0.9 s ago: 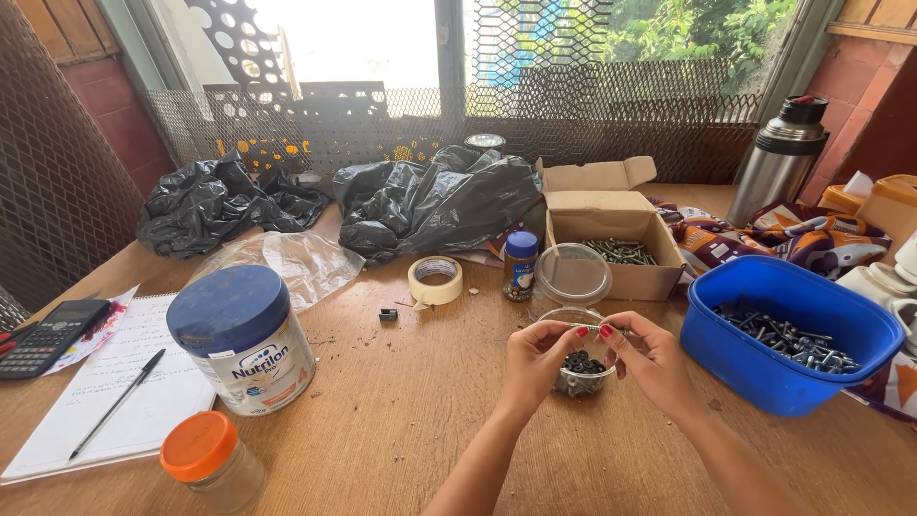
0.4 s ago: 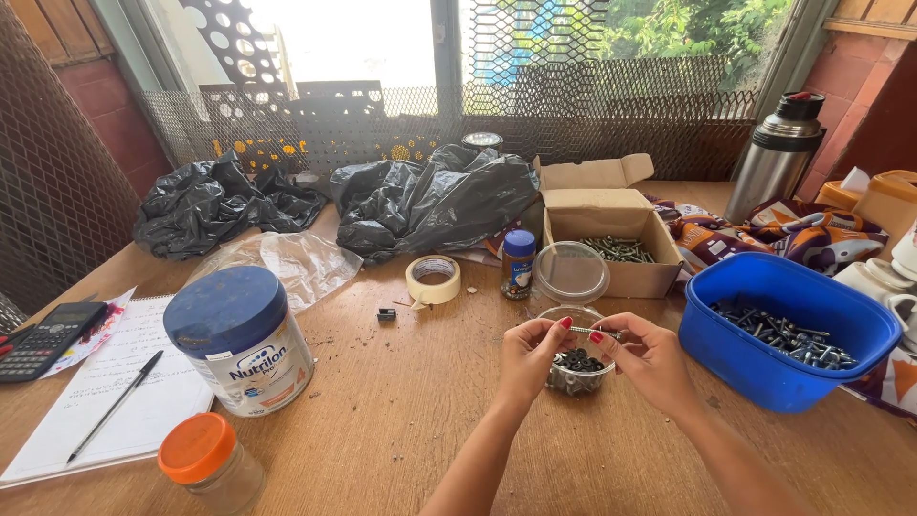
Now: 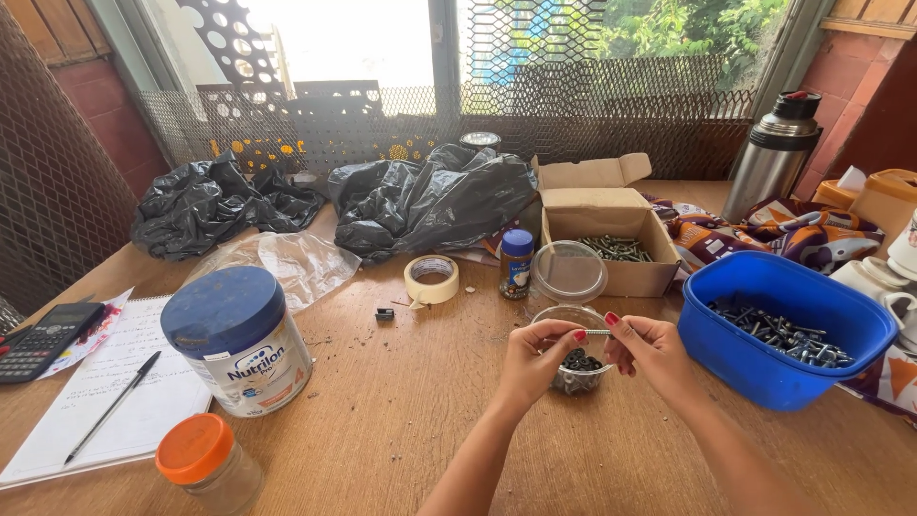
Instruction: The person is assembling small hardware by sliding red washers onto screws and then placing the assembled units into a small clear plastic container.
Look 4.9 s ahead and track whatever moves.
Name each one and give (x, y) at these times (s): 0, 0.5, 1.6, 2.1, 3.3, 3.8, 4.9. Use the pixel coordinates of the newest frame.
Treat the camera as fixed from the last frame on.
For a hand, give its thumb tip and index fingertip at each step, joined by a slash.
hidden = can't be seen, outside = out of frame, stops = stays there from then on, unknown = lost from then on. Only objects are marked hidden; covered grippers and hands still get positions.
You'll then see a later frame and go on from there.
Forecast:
silver metal screw: (596, 333) (578, 331) stops
right hand: (609, 316)/(603, 347) (599, 327)/(595, 325) (602, 318)/(601, 356) (600, 335)/(596, 335) (607, 317)/(606, 356) (604, 320)/(604, 355) (600, 334)/(594, 334)

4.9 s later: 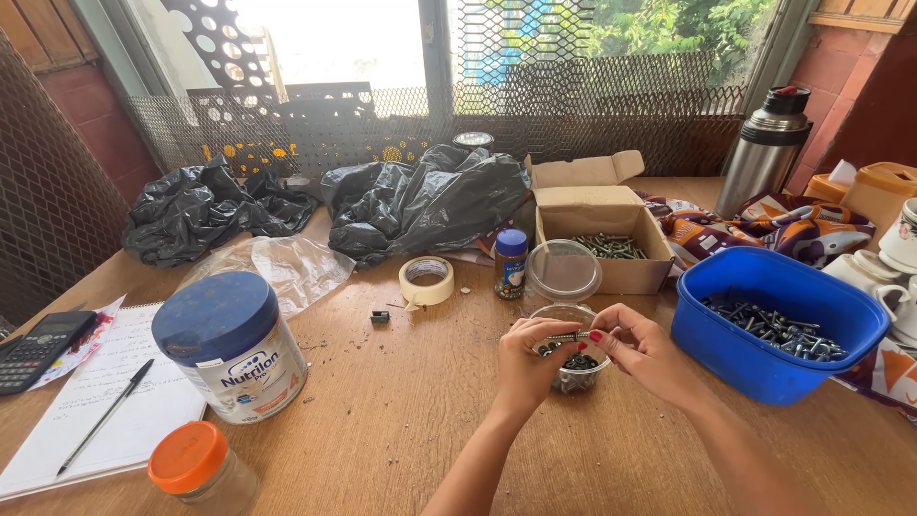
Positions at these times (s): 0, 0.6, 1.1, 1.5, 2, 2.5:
right hand: (595, 333)/(588, 333) (594, 319)/(591, 352) (603, 320)/(595, 342) (593, 330)/(587, 344) (603, 315)/(594, 358) (596, 345)/(595, 330)

